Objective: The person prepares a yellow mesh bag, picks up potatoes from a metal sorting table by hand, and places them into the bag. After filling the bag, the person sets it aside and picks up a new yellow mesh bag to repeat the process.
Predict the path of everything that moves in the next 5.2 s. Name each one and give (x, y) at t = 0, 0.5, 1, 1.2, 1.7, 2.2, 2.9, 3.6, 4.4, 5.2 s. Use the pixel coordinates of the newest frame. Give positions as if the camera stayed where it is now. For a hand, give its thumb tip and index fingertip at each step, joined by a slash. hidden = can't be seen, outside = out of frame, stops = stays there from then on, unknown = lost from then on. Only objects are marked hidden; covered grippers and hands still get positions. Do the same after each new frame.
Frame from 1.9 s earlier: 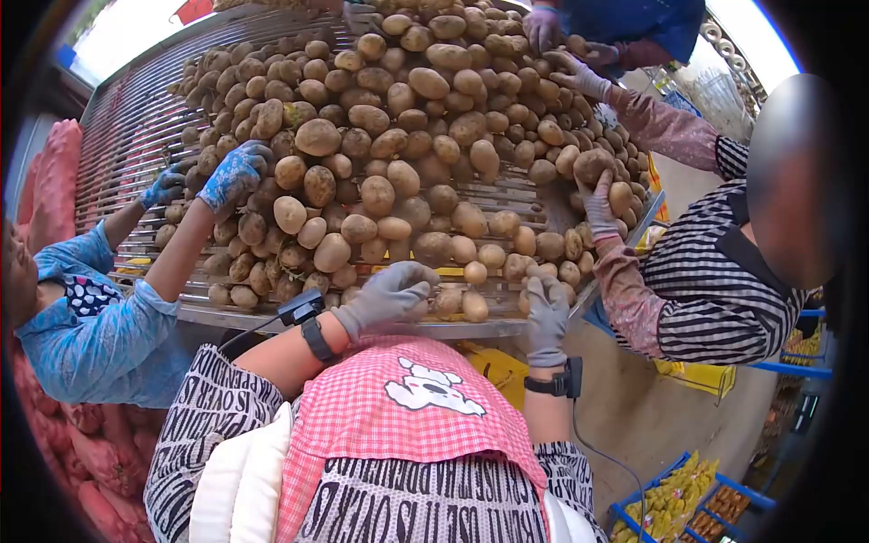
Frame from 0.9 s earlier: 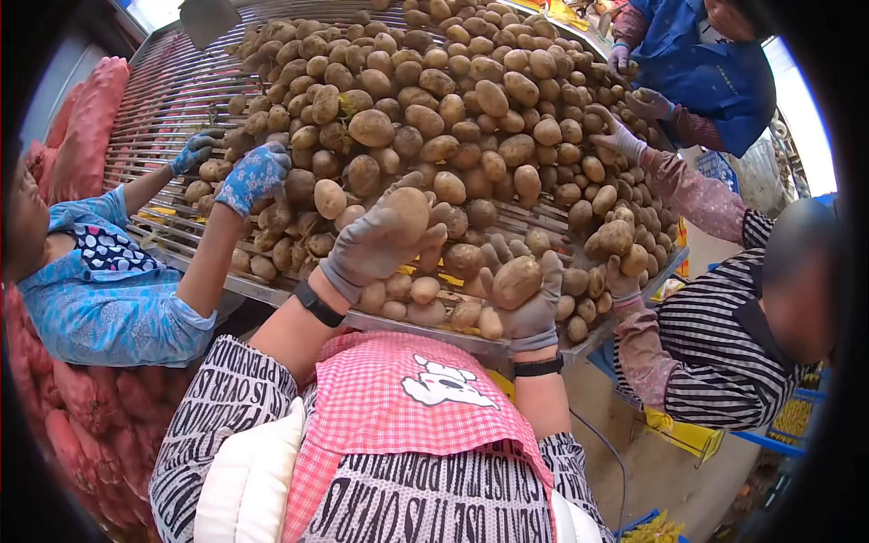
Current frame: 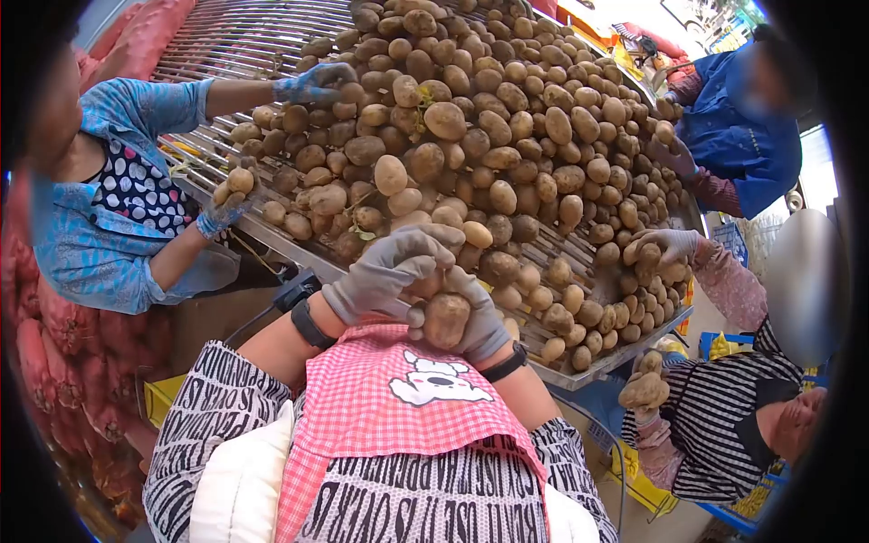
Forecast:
oval brown potato: (445, 320) (498, 315) (537, 381) (537, 389) (531, 431) (494, 466) hidden hidden hidden hidden
brown potato: (425, 281) (493, 257) (556, 337) (561, 349) (560, 400) (515, 451) hidden hidden hidden hidden
light tan potato: (391, 174) (388, 182) (419, 215) (436, 270) (455, 221) (586, 421) hidden hidden hidden hidden
large round potato: (445, 121) (445, 121) (445, 121) (445, 121) (445, 121) (445, 121) (445, 121) (531, 236) (432, 268) (436, 254)
left hand: (436, 268)/(449, 269) (373, 188)/(397, 164) (426, 242)/(422, 205) (433, 298)/(436, 253) (457, 237)/(454, 218) (590, 400)/(580, 423) (517, 341)/(520, 339) (458, 255)/(457, 224) (444, 260)/(442, 256) (363, 237)/(361, 210)
right hand: (459, 265)/(414, 272) (527, 271)/(479, 244) (576, 358)/(552, 323) (577, 372)/(558, 337) (568, 420)/(558, 388) (518, 464)/(520, 447) (544, 360)/(542, 348) (542, 228)/(526, 211) (461, 242)/(422, 238) (475, 231)/(428, 229)

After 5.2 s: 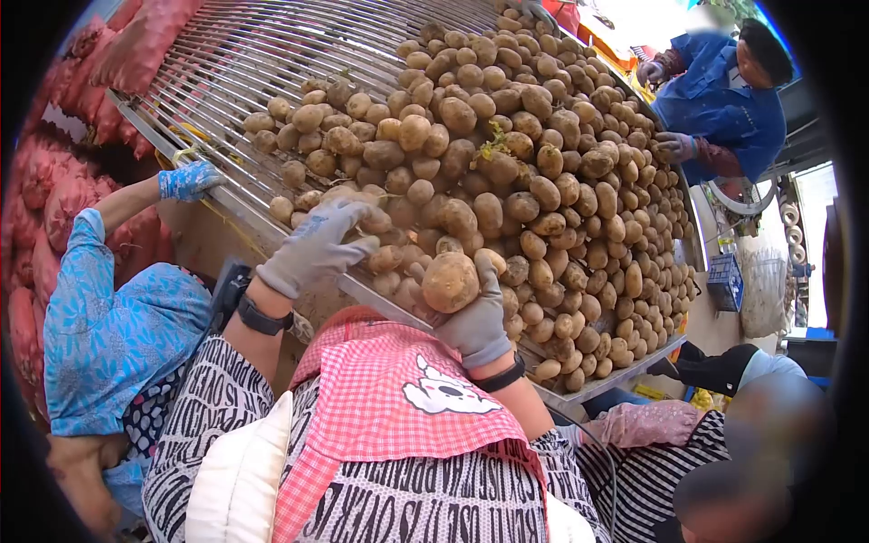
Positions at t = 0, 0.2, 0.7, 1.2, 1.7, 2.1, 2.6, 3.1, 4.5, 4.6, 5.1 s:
large round potato: (449, 282) (468, 295) (502, 335) (518, 387) (478, 452) hidden hidden hidden hidden hidden hidden
dirt-speckled potato: hidden hidden (349, 144) (455, 179) (565, 423) hidden hidden hidden hidden hidden hidden
tan potato: hidden hidden (459, 213) (437, 203) (538, 443) hidden hidden hidden hidden hidden hidden
large oblong potato: hidden hidden hidden hidden hidden hidden (469, 119) hidden (487, 243) (511, 292) (528, 464)
oblong tan potato: hidden hidden hidden hidden hidden hidden hidden hidden (459, 284) (471, 316) hidden
oval brown potato: hidden hidden hidden hidden hidden hidden hidden hidden (513, 318) (517, 356) (486, 446)
left hand: (377, 251)/(379, 223) (461, 243)/(470, 212) (459, 229)/(459, 189) (459, 178)/(466, 166) (580, 402)/(569, 436) (509, 426)/(507, 425) (519, 280)/(524, 282) (458, 129)/(463, 89) (462, 204)/(507, 240) (494, 237)/(527, 281) (510, 450)/(521, 451)
right hand: (488, 257)/(442, 249) (500, 272)/(461, 261) (543, 328)/(520, 312) (558, 401)/(551, 381) (511, 474)/(509, 455) (496, 475)/(489, 457) (545, 379)/(536, 365) (519, 321)/(505, 310) (541, 324)/(529, 281) (546, 364)/(534, 322) (492, 473)/(492, 454)

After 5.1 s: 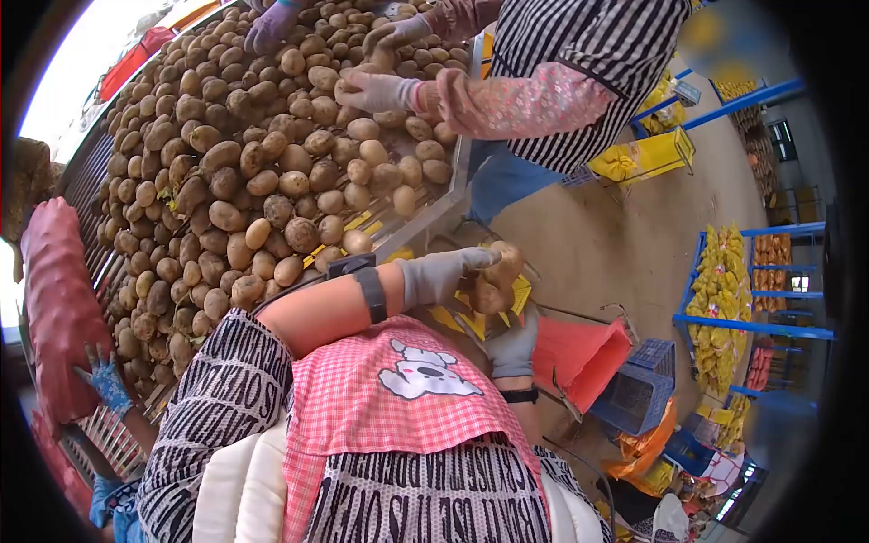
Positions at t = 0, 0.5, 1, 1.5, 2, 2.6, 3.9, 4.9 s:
yellow mesh bag with label: hidden hidden hidden hidden (353, 302) (353, 302) (371, 318) (329, 317)
left hand: (482, 277)/(497, 261) (331, 244)/(346, 240) (261, 299)/(263, 291) (273, 321)/(262, 316) (279, 324)/(274, 321) (372, 326)/(373, 322) (347, 347)/(355, 333) unknown
right hand: (530, 301)/(509, 292) (513, 284)/(501, 282) (431, 253)/(419, 253) (417, 301)/(405, 302) (416, 356)/(409, 355) (410, 360)/(414, 350) (395, 351)/(398, 339) (340, 311)/(332, 298)

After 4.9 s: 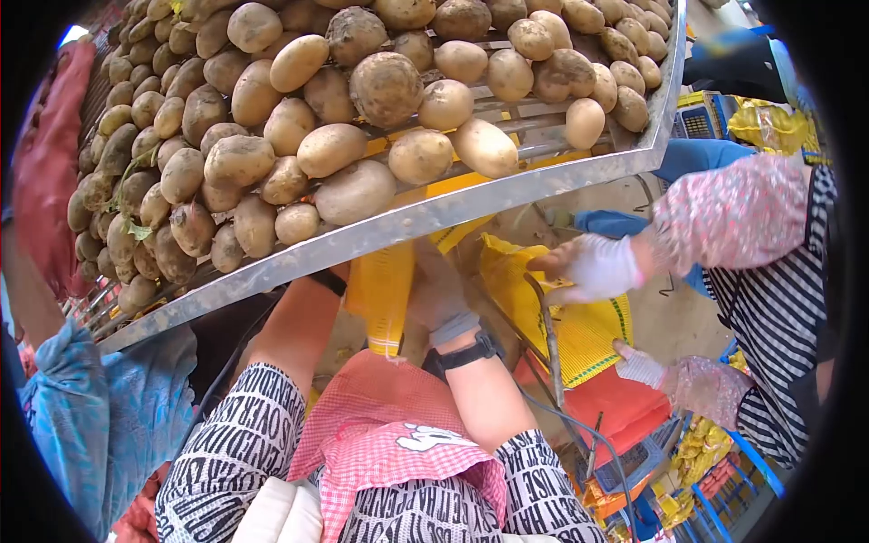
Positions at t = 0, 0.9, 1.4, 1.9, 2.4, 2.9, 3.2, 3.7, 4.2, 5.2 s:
yellow mesh bag with label: (383, 288) (396, 293) (423, 419) (540, 523) (670, 489) (708, 494) (733, 453) (779, 425) (735, 443) (745, 313)
right hand: (400, 256)/(394, 229) (420, 297)/(413, 291) (502, 471)/(493, 436) (628, 501)/(645, 473) (687, 446)/(707, 444) (652, 452)/(693, 415) (687, 396)/(694, 376) (674, 385)/(671, 375) (642, 384)/(662, 359) (708, 321)/(723, 302)

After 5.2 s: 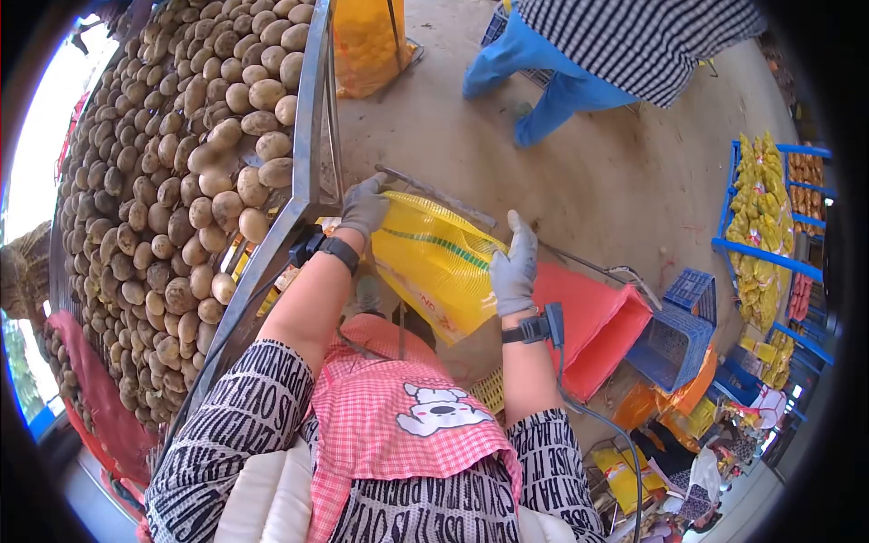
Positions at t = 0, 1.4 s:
yellow mesh bag with label: (434, 265) (413, 268)
left hand: (378, 198)/(385, 181) (356, 266)/(352, 245)
right hand: (499, 246)/(508, 219) (457, 305)/(479, 290)

